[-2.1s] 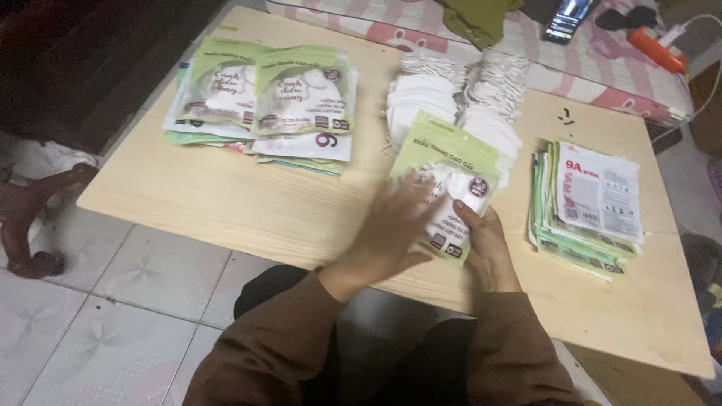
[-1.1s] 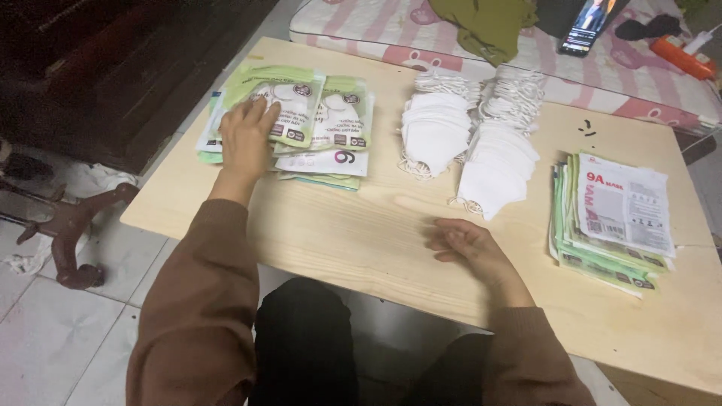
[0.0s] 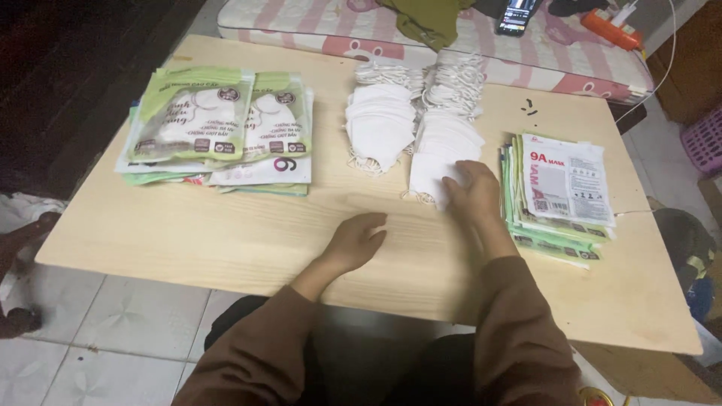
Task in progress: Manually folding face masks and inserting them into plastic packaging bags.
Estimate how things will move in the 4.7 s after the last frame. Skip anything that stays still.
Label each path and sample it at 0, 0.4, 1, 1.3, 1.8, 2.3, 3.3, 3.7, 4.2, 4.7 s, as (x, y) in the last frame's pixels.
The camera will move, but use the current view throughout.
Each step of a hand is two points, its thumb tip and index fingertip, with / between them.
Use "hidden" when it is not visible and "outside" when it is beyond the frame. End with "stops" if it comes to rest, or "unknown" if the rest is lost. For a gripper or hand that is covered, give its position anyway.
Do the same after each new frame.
fanned pile of white masks: (444, 156) (439, 153) (438, 166) (431, 190) (424, 194) (430, 196) (431, 191) (432, 182) stops
small stack of white masks: hidden hidden hidden hidden hidden hidden hidden (411, 237) (390, 238) (386, 236)
left hand: (382, 232)/(384, 215) (377, 224)/(377, 211) (375, 224)/(375, 212) (377, 224)/(378, 212) (375, 221)/(374, 209) (374, 221)/(373, 211) (374, 218)/(372, 210) (389, 222)/(377, 205) (375, 218)/(377, 212) (368, 213)/(370, 210)
right hand: (448, 179)/(459, 165) (430, 163)/(479, 116) (438, 174)/(466, 145) (430, 201)/(454, 168) (421, 219)/(442, 186) (435, 224)/(446, 199) (431, 224)/(438, 204) (412, 238)/(419, 216) (433, 215)/(445, 193) (435, 218)/(441, 202)

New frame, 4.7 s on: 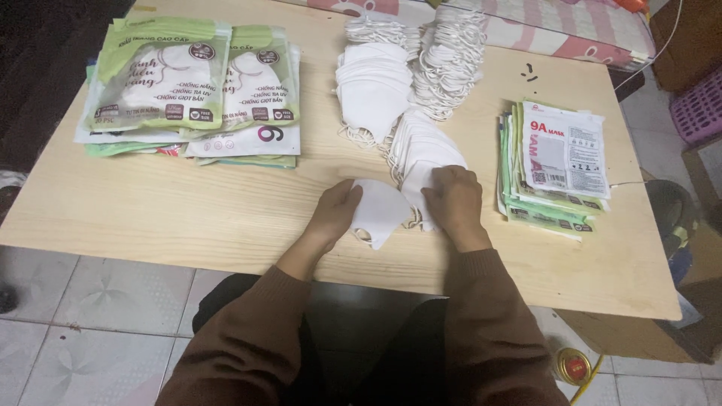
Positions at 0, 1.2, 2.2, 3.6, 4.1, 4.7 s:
left hand: (360, 187)/(362, 184) (366, 188)/(376, 183) (367, 188)/(375, 183) (374, 195)/(378, 188) (363, 188)/(368, 182) (364, 185)/(369, 180)
right hand: (429, 191)/(436, 174) (400, 200)/(399, 191) (426, 196)/(443, 171) (388, 201)/(392, 194) (432, 193)/(447, 169) (399, 199)/(401, 191)

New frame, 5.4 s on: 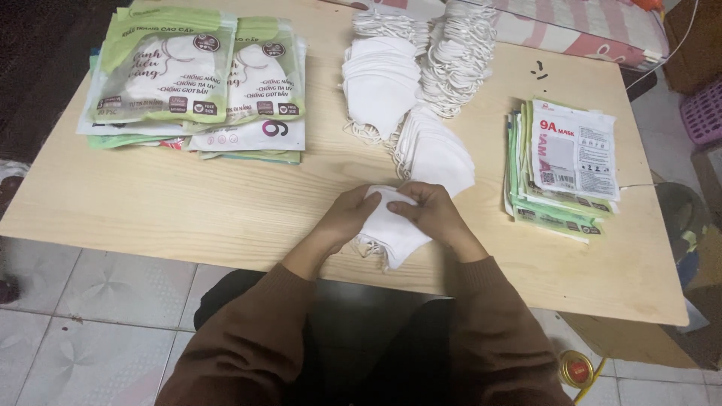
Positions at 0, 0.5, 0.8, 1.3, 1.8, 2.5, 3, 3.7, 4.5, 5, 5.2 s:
small stack of white masks: (391, 224) (393, 218) (392, 217) (386, 213) (376, 214) (387, 215) (385, 210) (378, 209) (387, 209) stops
left hand: (383, 191)/(384, 187) (372, 183)/(375, 178) (373, 185)/(376, 179) (371, 184)/(372, 177) (367, 181)/(369, 175) (374, 185)/(374, 179) (369, 182)/(373, 176) (365, 179)/(368, 176) (372, 179)/(371, 174) (363, 188)/(365, 156) (364, 190)/(381, 181)
right hand: (390, 208)/(390, 200) (430, 186)/(457, 156) (432, 183)/(464, 154) (449, 172)/(451, 173) (424, 178)/(429, 172) (405, 193)/(407, 190) (441, 176)/(468, 153) (424, 176)/(425, 174) (436, 167)/(435, 165) (448, 170)/(476, 147) (459, 165)/(467, 155)

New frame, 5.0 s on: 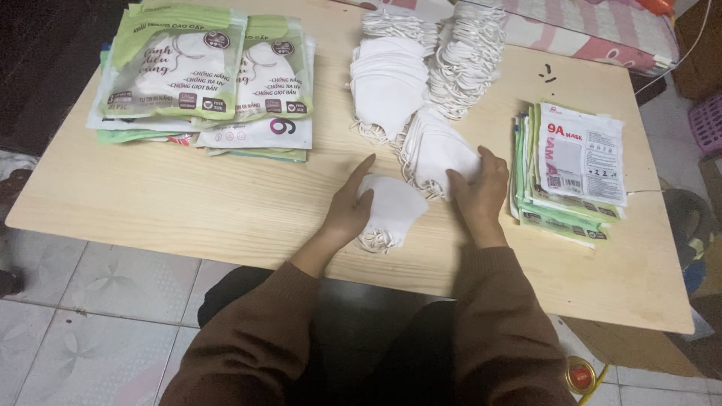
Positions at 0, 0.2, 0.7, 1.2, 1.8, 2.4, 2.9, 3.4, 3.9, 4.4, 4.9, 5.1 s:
small stack of white masks: (390, 211) (390, 210) (386, 206) (392, 204) (382, 205) (391, 207) (388, 212) (391, 210) (380, 206) (391, 205) (381, 202) (378, 200)
left hand: (368, 188)/(371, 156) (368, 189)/(386, 181) (364, 185)/(380, 178) (365, 163)/(381, 172) (369, 172)/(375, 175) (376, 179)/(379, 178) (378, 182)/(377, 180) (374, 182)/(377, 175) (360, 175)/(368, 172) (360, 170)/(369, 167) (358, 169)/(364, 166) (358, 167)/(364, 164)
right hand: (453, 172)/(482, 149) (464, 167)/(473, 157) (477, 164)/(487, 154) (420, 185)/(425, 174) (458, 168)/(461, 164) (431, 175)/(431, 170) (442, 172)/(476, 147) (459, 162)/(471, 153) (475, 162)/(481, 153) (418, 183)/(422, 174) (438, 169)/(448, 159) (455, 165)/(462, 157)

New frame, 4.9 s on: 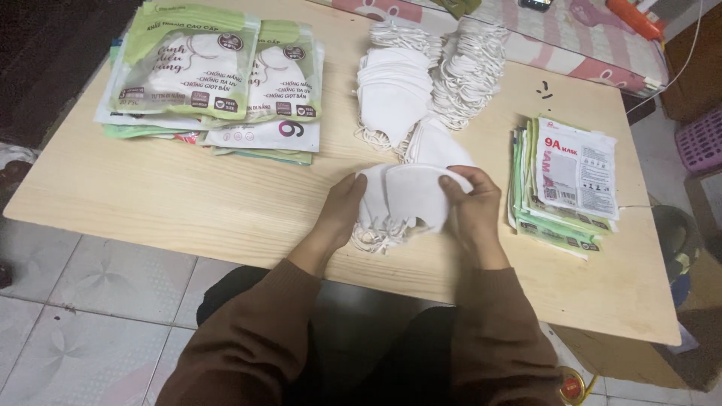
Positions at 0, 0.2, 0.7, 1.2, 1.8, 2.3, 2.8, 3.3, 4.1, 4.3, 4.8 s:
left hand: (363, 174)/(368, 172) (363, 172)/(368, 170) (369, 172)/(376, 170) (373, 176)/(374, 169) (369, 183)/(366, 158) (368, 192)/(385, 187) (375, 182)/(384, 181) (371, 174)/(380, 176) (380, 182)/(377, 184) (372, 185)/(373, 182) (378, 180)/(374, 177)
right hand: (441, 177)/(451, 168) (458, 174)/(465, 166) (428, 179)/(432, 178) (422, 172)/(434, 153) (453, 157)/(469, 146) (465, 157)/(474, 151) (457, 165)/(466, 154) (415, 185)/(414, 184) (410, 185)/(410, 186) (449, 160)/(451, 157) (439, 163)/(471, 140)

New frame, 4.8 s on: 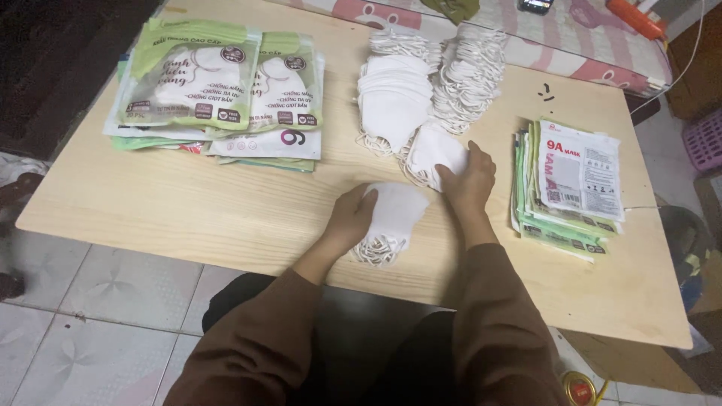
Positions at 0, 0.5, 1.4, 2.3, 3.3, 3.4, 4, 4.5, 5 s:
right hand: (440, 167)/(471, 144) (478, 156)/(481, 152) (412, 190)/(415, 186) (445, 168)/(447, 167) (445, 174)/(449, 165) (438, 181)/(440, 172) (417, 182)/(420, 180) (443, 170)/(470, 150) (459, 163)/(461, 158)

